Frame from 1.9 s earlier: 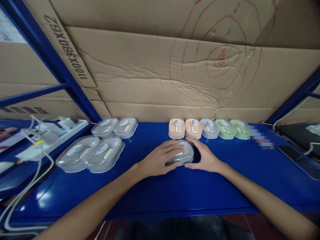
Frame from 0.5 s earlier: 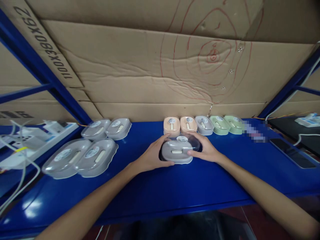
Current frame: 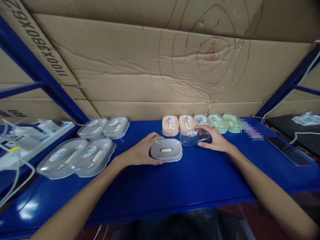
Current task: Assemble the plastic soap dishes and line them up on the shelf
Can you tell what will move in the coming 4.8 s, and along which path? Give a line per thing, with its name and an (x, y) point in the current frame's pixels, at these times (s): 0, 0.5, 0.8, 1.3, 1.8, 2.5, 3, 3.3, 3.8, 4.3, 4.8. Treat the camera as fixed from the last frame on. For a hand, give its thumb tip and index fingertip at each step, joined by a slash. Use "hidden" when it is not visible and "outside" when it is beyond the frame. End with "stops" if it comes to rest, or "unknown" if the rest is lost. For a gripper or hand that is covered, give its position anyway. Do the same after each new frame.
clear soap dish lid with round sticker: (195, 136) (194, 141) (194, 142) (196, 143) (198, 141) (202, 142) (202, 141) (203, 142) (210, 141) stops
grey slotted soap dish insert: (166, 150) (166, 150) (166, 150) (168, 149) (173, 147) (173, 147) (173, 147) (174, 148) (176, 151) stops
left hand: (163, 164)/(167, 142) (162, 163)/(167, 142) (163, 163)/(167, 142) (165, 162)/(169, 140) (172, 160)/(172, 138) (171, 160)/(172, 137) (171, 160)/(173, 138) (171, 160)/(173, 138) (173, 165)/(176, 141) stops
right hand: (197, 144)/(194, 130) (197, 150)/(192, 133) (198, 152)/(191, 134) (200, 153)/(193, 134) (192, 149)/(189, 138) (197, 144)/(200, 139) (199, 143)/(201, 139) (199, 143)/(200, 138) (184, 158)/(180, 139) (182, 164)/(176, 144) (182, 165)/(176, 144)

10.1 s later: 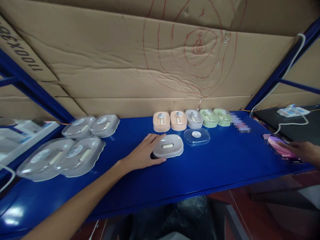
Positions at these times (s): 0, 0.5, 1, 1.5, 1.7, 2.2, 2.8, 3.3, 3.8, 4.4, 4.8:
grey slotted soap dish insert: (168, 146) (168, 146) (168, 146) (164, 147) (164, 147) (164, 143) (187, 119) (162, 166) stops
cream soap dish base: hidden hidden hidden hidden hidden (164, 155) (164, 144) (163, 142) stops
smartphone: (282, 147) (274, 144) stops
left hand: (165, 159)/(168, 135) (165, 159)/(167, 135) (165, 159)/(166, 134) (162, 158)/(163, 133) (162, 158)/(163, 132) (162, 159)/(160, 129) (161, 157)/(161, 137) (154, 155)/(159, 134) (158, 154)/(160, 135) (156, 154)/(160, 134) (157, 153)/(160, 132)
right hand: (277, 141)/(286, 148) (273, 136)/(279, 139) (194, 142)/(193, 131) (163, 161)/(160, 144) (162, 161)/(160, 142) (163, 154)/(162, 138) (195, 117)/(187, 116) (164, 184)/(153, 159) (162, 190)/(156, 162) (165, 190)/(151, 155) (167, 183)/(152, 155)

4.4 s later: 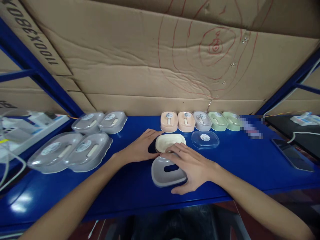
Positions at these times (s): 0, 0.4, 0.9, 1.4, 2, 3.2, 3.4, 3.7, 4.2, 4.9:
clear soap dish lid with round sticker: (206, 139) (206, 139) (206, 139) (206, 139) (202, 137) (176, 143) (176, 144) (175, 143) (177, 144) (178, 144)
grey slotted soap dish insert: (169, 171) (170, 170) (175, 143) (173, 144) (175, 146) (176, 147) (176, 148) (175, 147) (177, 147) (178, 148)
cream soap dish base: (170, 141) (170, 142) (171, 155) (169, 156) hidden hidden hidden hidden hidden hidden
left hand: (163, 155)/(167, 134) (164, 154)/(167, 132) (167, 159)/(164, 124) (167, 160)/(166, 127) (168, 160)/(170, 136) (172, 159)/(171, 133) (172, 158)/(171, 134) (173, 159)/(171, 133) (172, 158)/(173, 132) (171, 158)/(181, 142)
right hand: (172, 194)/(159, 156) (174, 187)/(160, 156) (176, 156)/(170, 142) (174, 156)/(169, 145) (192, 143)/(188, 130) (170, 153)/(169, 136) (170, 153)/(168, 137) (169, 155)/(168, 139) (180, 136)/(175, 133) (181, 134)/(176, 133)

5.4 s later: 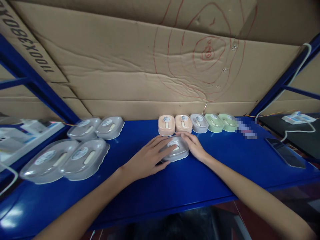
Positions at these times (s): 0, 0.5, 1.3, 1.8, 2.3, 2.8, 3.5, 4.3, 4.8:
clear soap dish lid with round sticker: (175, 147) (149, 150) (117, 152) stops
grey slotted soap dish insert: (175, 149) (149, 153) (117, 155) stops
clear soap dish lid with round sticker: (110, 126) (110, 126) (110, 126) (110, 126) (113, 124) (115, 124) (118, 111) (172, 148) (171, 148)
grey soap dish body: (110, 129) (110, 129) (110, 129) (110, 129) (114, 128) (115, 127) (118, 116) (172, 152) (171, 152)
left hand: (169, 160)/(177, 147) (148, 166)/(152, 150) (121, 162)/(119, 148) (122, 135)/(113, 125) (126, 128)/(113, 122) (125, 129)/(110, 119) (127, 118)/(114, 104) (166, 164)/(181, 138) (165, 163)/(177, 138)
right hand: (181, 134)/(175, 135) (180, 134)/(176, 134) (180, 135)/(176, 136) (180, 135)/(175, 136) (179, 136)/(174, 136) (178, 136)/(174, 137) (178, 136)/(174, 137) (182, 138)/(175, 131) (170, 164)/(169, 136)

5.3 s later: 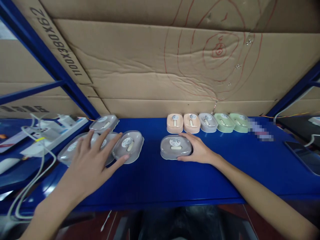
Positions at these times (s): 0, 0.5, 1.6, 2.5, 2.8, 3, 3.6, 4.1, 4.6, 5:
clear soap dish lid with round sticker: (129, 145) (131, 144) (159, 124) (161, 121) stops
grey slotted soap dish insert: (129, 147) (131, 147) (159, 126) (161, 123) stops
clear soap dish lid with round sticker: (176, 145) (176, 145) (183, 149) (182, 149) (182, 147) (183, 144) (184, 141) (208, 137) (204, 140) (209, 139)
grey soap dish body: (176, 149) (176, 148) (182, 152) (182, 152) (182, 151) (183, 147) (182, 148) (179, 147) stops
grey soap dish with clear lid: (104, 147) (106, 147) (142, 127) (145, 123) stops
grey soap dish with clear lid: (74, 149) (77, 147) (122, 128) (127, 124) stops
left hand: (124, 154)/(124, 132) (120, 158)/(111, 139) (154, 134)/(144, 121) (155, 128)/(144, 114) (167, 137)/(169, 126) (180, 162)/(182, 135) (178, 159)/(178, 129) (174, 159)/(174, 138) (173, 161)/(175, 137) (174, 161)/(177, 136)
right hand: (178, 160)/(176, 135) (179, 160)/(176, 135) (186, 164)/(180, 139) (186, 164)/(179, 139) (186, 163)/(180, 137) (186, 159)/(181, 135) (186, 152)/(184, 133) (210, 146)/(206, 133) (209, 153)/(203, 133) (180, 163)/(176, 135)

